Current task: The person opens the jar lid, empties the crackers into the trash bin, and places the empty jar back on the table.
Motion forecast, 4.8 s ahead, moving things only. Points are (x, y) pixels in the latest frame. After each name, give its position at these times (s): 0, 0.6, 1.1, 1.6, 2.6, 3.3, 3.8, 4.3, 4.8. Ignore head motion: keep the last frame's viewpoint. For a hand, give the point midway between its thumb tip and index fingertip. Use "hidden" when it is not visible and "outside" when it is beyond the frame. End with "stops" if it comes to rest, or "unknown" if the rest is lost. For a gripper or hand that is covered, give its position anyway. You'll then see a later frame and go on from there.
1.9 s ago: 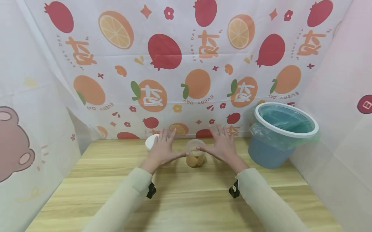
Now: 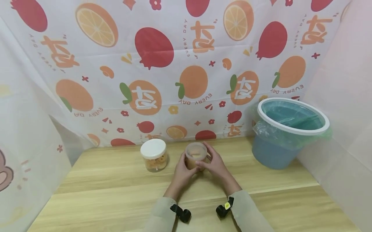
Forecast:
clear plastic jar: (196, 160) (197, 160) (197, 160) (197, 160) (198, 161) (198, 162) (200, 164) (202, 166) (202, 166)
translucent round lid: (196, 151) (197, 151) (197, 151) (197, 152) (199, 153) (199, 153) (201, 156) stops
bunch of golden crackers: (195, 162) (196, 162) (196, 162) (197, 162) (198, 164) (198, 164) (200, 166) stops
left hand: (185, 157) (186, 159) (186, 159) (187, 159) (188, 160) (188, 160) (190, 162) (192, 165) (192, 165)

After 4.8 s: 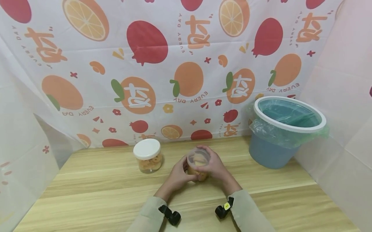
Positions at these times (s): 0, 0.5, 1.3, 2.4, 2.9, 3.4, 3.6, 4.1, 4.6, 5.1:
right hand: (185, 157) (184, 153) (196, 150) (187, 158) (194, 150) (196, 151) (196, 150) (199, 148) (191, 156) (190, 158)

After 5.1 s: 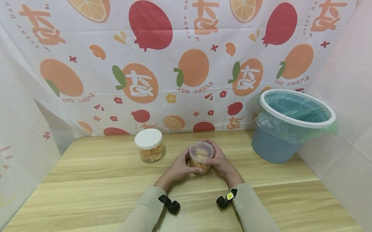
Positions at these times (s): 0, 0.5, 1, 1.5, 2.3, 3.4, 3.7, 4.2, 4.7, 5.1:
right hand: (192, 151) (203, 142) (204, 141) (192, 148) (188, 150) (189, 146) (188, 149) (190, 148) (191, 148) (193, 149)

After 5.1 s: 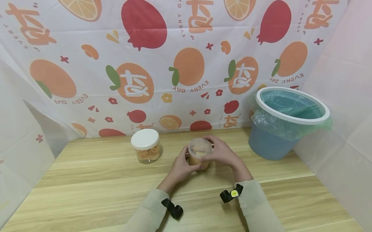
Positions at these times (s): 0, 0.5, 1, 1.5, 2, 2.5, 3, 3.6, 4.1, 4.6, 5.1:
translucent round lid: (200, 148) (199, 147) (198, 146) (198, 147) (213, 135) (220, 136) (218, 144) (217, 146) (216, 148) stops
right hand: (190, 149) (187, 147) (185, 147) (185, 146) (200, 133) (208, 134) (208, 143) (208, 146) (205, 148) stops

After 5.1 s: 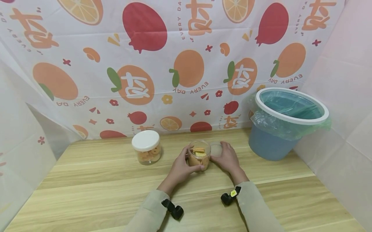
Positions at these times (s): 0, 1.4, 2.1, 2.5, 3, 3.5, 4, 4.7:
blue trash bin with green liner: (284, 124) (284, 124) (283, 125) (283, 125) (284, 125) (276, 128) (259, 129) (254, 128)
right hand: (205, 149) (287, 97) (310, 103) (308, 106) (311, 110) (303, 113) (286, 110) (280, 112)

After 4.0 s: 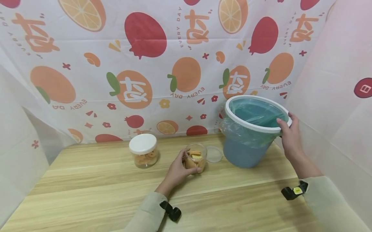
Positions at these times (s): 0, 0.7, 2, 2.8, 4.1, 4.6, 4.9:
clear plastic jar: (196, 159) (196, 160) (206, 115) (219, 100) (230, 98) (234, 100) (238, 102)
bunch of golden crackers: (196, 159) (196, 160) (204, 117) (217, 102) (228, 102) (232, 104) (241, 111)
left hand: (185, 158) (187, 159) (198, 117) (208, 100) (218, 94) (220, 96) (224, 98)

